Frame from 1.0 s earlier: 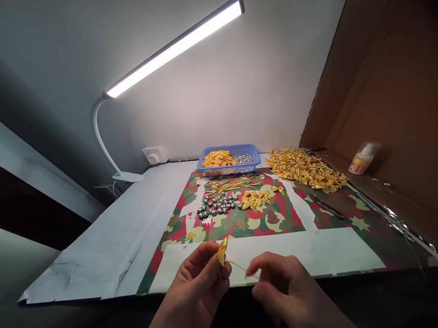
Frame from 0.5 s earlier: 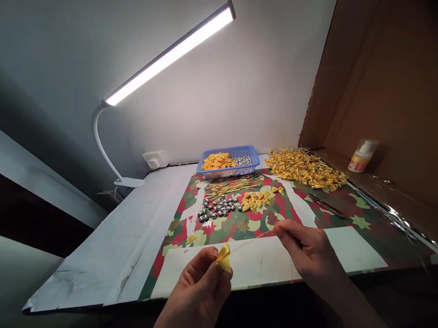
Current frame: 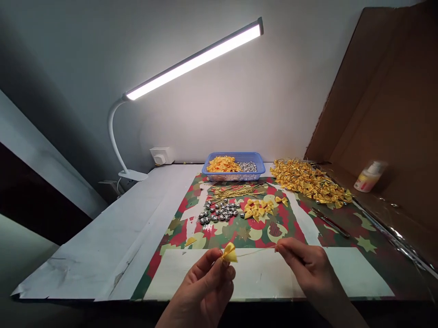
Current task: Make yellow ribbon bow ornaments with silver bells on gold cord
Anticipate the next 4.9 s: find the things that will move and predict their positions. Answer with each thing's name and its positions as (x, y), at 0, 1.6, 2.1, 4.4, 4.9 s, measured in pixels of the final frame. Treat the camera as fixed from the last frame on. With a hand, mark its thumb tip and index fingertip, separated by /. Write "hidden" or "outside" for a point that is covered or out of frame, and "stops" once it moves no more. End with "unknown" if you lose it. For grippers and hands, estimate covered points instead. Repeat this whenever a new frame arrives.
yellow ribbon bow: hidden (241, 257) (247, 258) (207, 251) (172, 237)
thin gold cord: (256, 251) hidden hidden (277, 247) (262, 265)
right hand: (278, 245)/(281, 264) (242, 267)/(233, 287) (260, 258)/(255, 267) unknown

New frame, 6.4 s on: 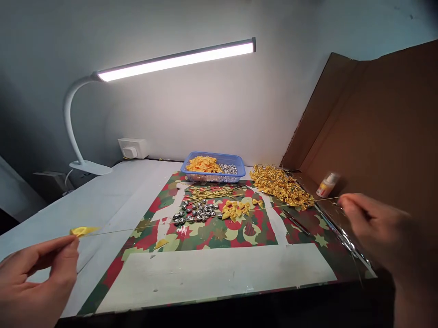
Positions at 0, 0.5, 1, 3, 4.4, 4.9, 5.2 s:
yellow ribbon bow: hidden hidden (156, 211) (222, 220) (217, 220) (218, 224) (219, 224)
thin gold cord: (212, 215) (209, 227) (263, 241) (234, 248) (233, 243) (220, 241) (220, 242)
right hand: (344, 204)/(342, 213) (369, 216)/(367, 224) (354, 217)/(364, 224) unknown

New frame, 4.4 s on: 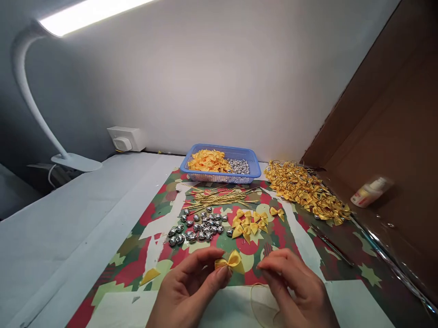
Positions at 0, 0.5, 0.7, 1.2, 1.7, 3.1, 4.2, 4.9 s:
yellow ribbon bow: (230, 263) (232, 269) (234, 269) (226, 275) (219, 278) stops
thin gold cord: (253, 293) (233, 289) (233, 289) (252, 297) hidden hidden (238, 307) (253, 316)
small silver bell: hidden hidden hidden hidden hidden (243, 293) (233, 277) (232, 285)
left hand: (233, 264)/(226, 257) (235, 271)/(226, 264) (237, 272)/(228, 263) (219, 267)/(224, 269) (203, 246)/(217, 247) (232, 295)/(252, 292) (241, 276)/(238, 267) (245, 286)/(244, 280)

